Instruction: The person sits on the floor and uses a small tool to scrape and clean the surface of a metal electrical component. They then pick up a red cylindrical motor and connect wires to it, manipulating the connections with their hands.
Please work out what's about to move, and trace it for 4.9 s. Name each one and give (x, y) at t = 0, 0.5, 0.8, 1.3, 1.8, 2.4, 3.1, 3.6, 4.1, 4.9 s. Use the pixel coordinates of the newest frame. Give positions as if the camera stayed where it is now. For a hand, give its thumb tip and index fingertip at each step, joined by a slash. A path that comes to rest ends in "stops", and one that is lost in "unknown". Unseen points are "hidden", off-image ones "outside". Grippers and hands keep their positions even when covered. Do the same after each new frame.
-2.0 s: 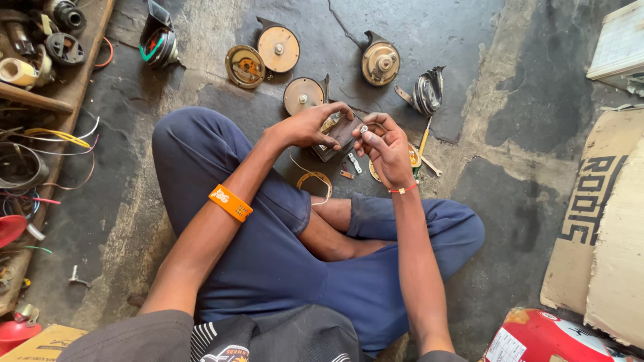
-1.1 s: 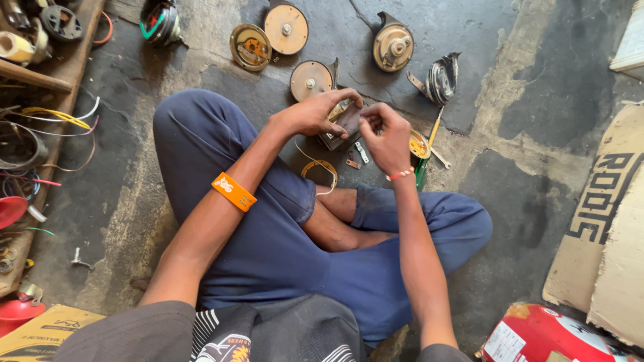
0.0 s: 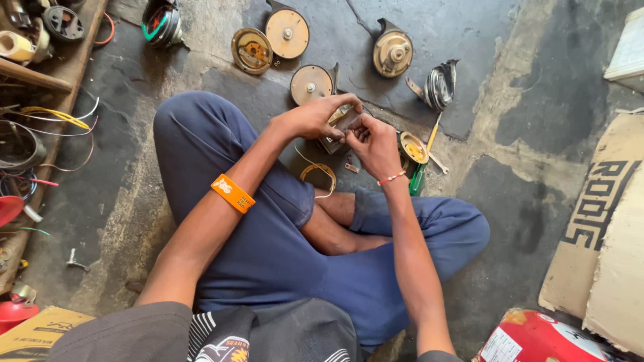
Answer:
small metal contact piece: hidden hidden hidden hidden hidden (360, 120) (362, 120) (364, 121) (366, 118) (377, 140)
right hand: (348, 130)/(353, 130) (348, 131)/(354, 130) (349, 129)/(357, 129) (349, 130)/(355, 128) (349, 134)/(354, 133) (361, 124)/(362, 116) (349, 131)/(353, 126) (357, 128)/(361, 122) (364, 121)/(367, 119) (376, 141)/(378, 137)

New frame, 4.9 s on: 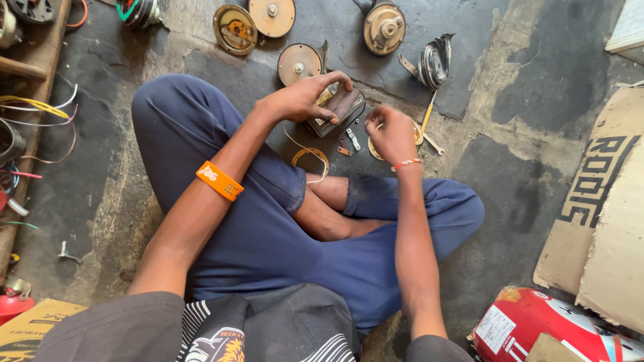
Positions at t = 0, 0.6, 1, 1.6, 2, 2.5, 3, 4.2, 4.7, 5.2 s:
flat silver metal strip with holes: (353, 139) (353, 139) (353, 139) (380, 112) (375, 108) (355, 107) (350, 110) (350, 109) (351, 108) (359, 105)
left hand: (335, 124)/(347, 87) (335, 124)/(346, 86) (335, 125)/(346, 86) (336, 125)/(346, 88) (338, 123)/(348, 90) (336, 124)/(351, 88) (339, 125)/(355, 87) (338, 125)/(358, 95) stops
right hand: (369, 122)/(371, 118) (368, 137)/(366, 132) (360, 139)/(364, 134) (381, 121)/(375, 118) (384, 99)/(370, 104) (362, 109)/(360, 110) (355, 112)/(355, 121) (356, 108)/(353, 121) (359, 108)/(353, 118) (365, 106)/(358, 118)

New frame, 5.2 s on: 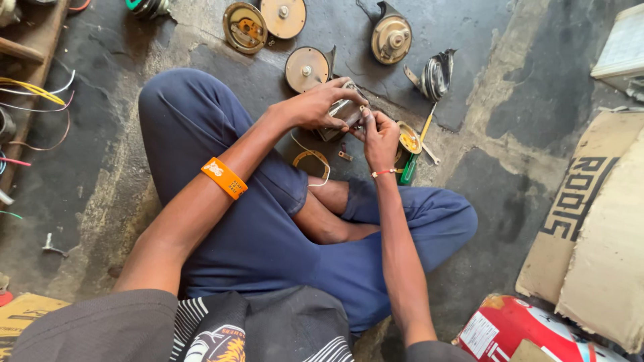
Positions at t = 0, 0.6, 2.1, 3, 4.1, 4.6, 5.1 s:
flat silver metal strip with holes: (364, 111) (358, 117) (360, 111) (349, 120) (351, 121) (354, 120) (358, 115)
right hand: (368, 112)/(361, 123) (357, 117)/(351, 130) (364, 117)/(356, 125) (350, 121)/(345, 129) (352, 120)/(348, 128) (353, 118)/(349, 129) (358, 117)/(351, 124)

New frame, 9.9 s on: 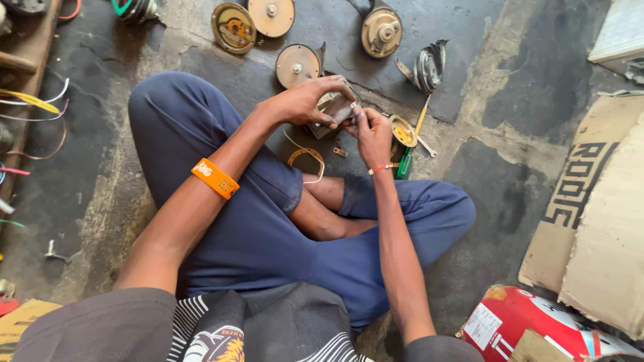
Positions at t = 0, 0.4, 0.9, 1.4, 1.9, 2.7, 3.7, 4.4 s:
flat silver metal strip with holes: (354, 107) (346, 120) (340, 123) (339, 121) (342, 121) (364, 110) (343, 125) (355, 116)
right hand: (357, 113)/(351, 127) (350, 118)/(342, 123) (345, 123)/(344, 132) (346, 123)/(343, 133) (347, 123)/(342, 129) (366, 112)/(360, 121) (348, 124)/(347, 136) (357, 119)/(350, 123)

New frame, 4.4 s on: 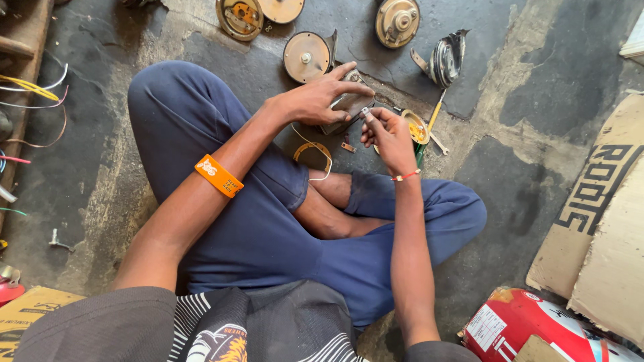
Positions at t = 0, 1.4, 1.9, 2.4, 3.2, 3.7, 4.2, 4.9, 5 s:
flat silver metal strip with holes: (366, 112) (370, 107) (365, 107) (362, 108) (352, 112) (359, 115) (362, 107) stops
right hand: (368, 115)/(361, 119) (371, 106)/(364, 121) (369, 108)/(361, 120) (363, 110)/(354, 121) (355, 112)/(350, 125) (363, 111)/(355, 117) (362, 109)/(361, 127) (374, 111)/(369, 111) (368, 113)/(367, 111)

